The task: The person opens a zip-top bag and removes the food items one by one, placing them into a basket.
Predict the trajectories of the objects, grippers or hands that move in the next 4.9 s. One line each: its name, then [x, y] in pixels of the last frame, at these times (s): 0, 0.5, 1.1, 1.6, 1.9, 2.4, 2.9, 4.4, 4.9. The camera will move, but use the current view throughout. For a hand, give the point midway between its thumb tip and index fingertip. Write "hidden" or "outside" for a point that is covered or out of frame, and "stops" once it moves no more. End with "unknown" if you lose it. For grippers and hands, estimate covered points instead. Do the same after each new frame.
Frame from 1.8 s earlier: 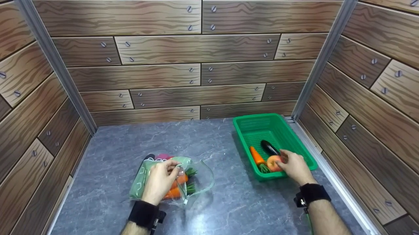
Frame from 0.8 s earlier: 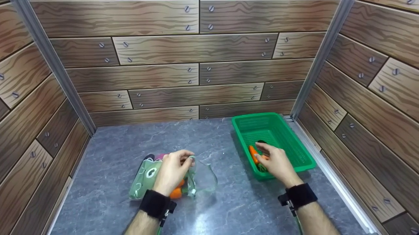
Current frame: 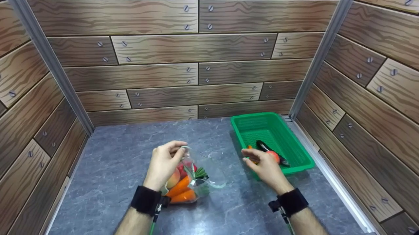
orange carrot with green top: [180, 185] [181, 185] [182, 185] [183, 184] [184, 182] [186, 181] [188, 183] [210, 161] [215, 156]
right hand: [248, 157] [230, 170] [209, 175] [206, 173] [206, 172] [207, 172] [210, 177] [228, 158] [236, 156]

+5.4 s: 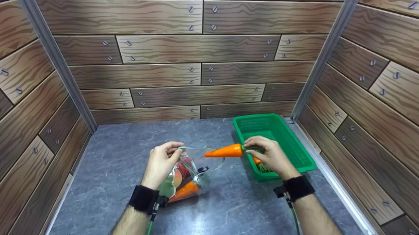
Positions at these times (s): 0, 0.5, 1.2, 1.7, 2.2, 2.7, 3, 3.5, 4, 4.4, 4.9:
orange carrot with green top: [228, 151] [239, 146] [256, 138] [268, 138] [278, 140] [286, 143] [288, 146] [288, 148] [279, 149] stops
right hand: [250, 152] [262, 148] [277, 143] [286, 143] [295, 145] [301, 148] [300, 150] [300, 152] [300, 152] [292, 143] [267, 141]

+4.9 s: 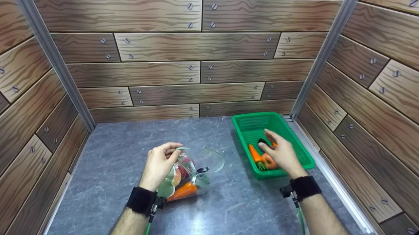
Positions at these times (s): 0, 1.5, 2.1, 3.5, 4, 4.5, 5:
dark purple eggplant: [190, 175] [191, 176] [189, 176] [191, 180] [192, 180] [199, 172] [204, 160]
left hand: [189, 151] [191, 152] [191, 152] [193, 166] [191, 164] [189, 160] [186, 151]
right hand: [267, 139] [213, 161] [204, 167] [209, 183] [211, 178] [213, 170] [220, 158]

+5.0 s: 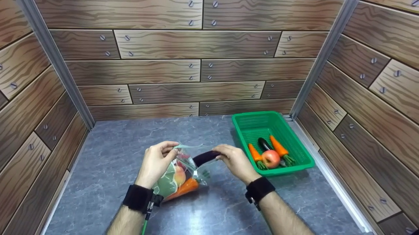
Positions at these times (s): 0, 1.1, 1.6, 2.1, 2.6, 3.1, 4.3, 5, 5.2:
dark purple eggplant: [204, 159] [225, 141] [244, 135] [258, 135] [269, 138] [274, 140] [268, 139] stops
right hand: [219, 156] [243, 141] [261, 136] [275, 137] [285, 140] [291, 143] [285, 148] [263, 141] [256, 141]

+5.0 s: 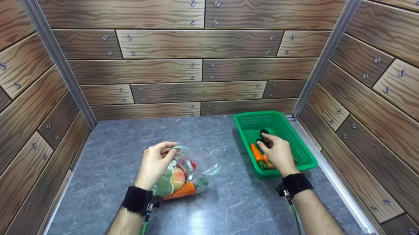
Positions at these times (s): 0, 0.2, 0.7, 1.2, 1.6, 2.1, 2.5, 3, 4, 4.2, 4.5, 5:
left hand: [186, 150] [186, 150] [186, 149] [187, 149] [186, 149] [186, 150] [187, 152] [191, 156] [195, 162] [196, 164] stops
right hand: [264, 141] [258, 141] [242, 143] [228, 151] [220, 157] [213, 162] [210, 163] [206, 167] unknown

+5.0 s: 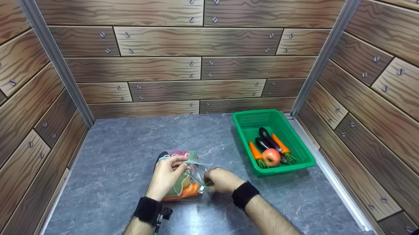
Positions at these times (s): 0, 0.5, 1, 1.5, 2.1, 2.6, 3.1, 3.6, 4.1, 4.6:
orange carrot with green top: [187, 191] [188, 189] [187, 185] [196, 171] [204, 160] [212, 153] [220, 147] [231, 142] [240, 136] [250, 131]
left hand: [194, 164] [193, 161] [190, 159] [188, 155] [186, 153] stops
right hand: [213, 188] [213, 183] [212, 173] [218, 166] [228, 157] [236, 152] [244, 147] [255, 144] [264, 140] [271, 138]

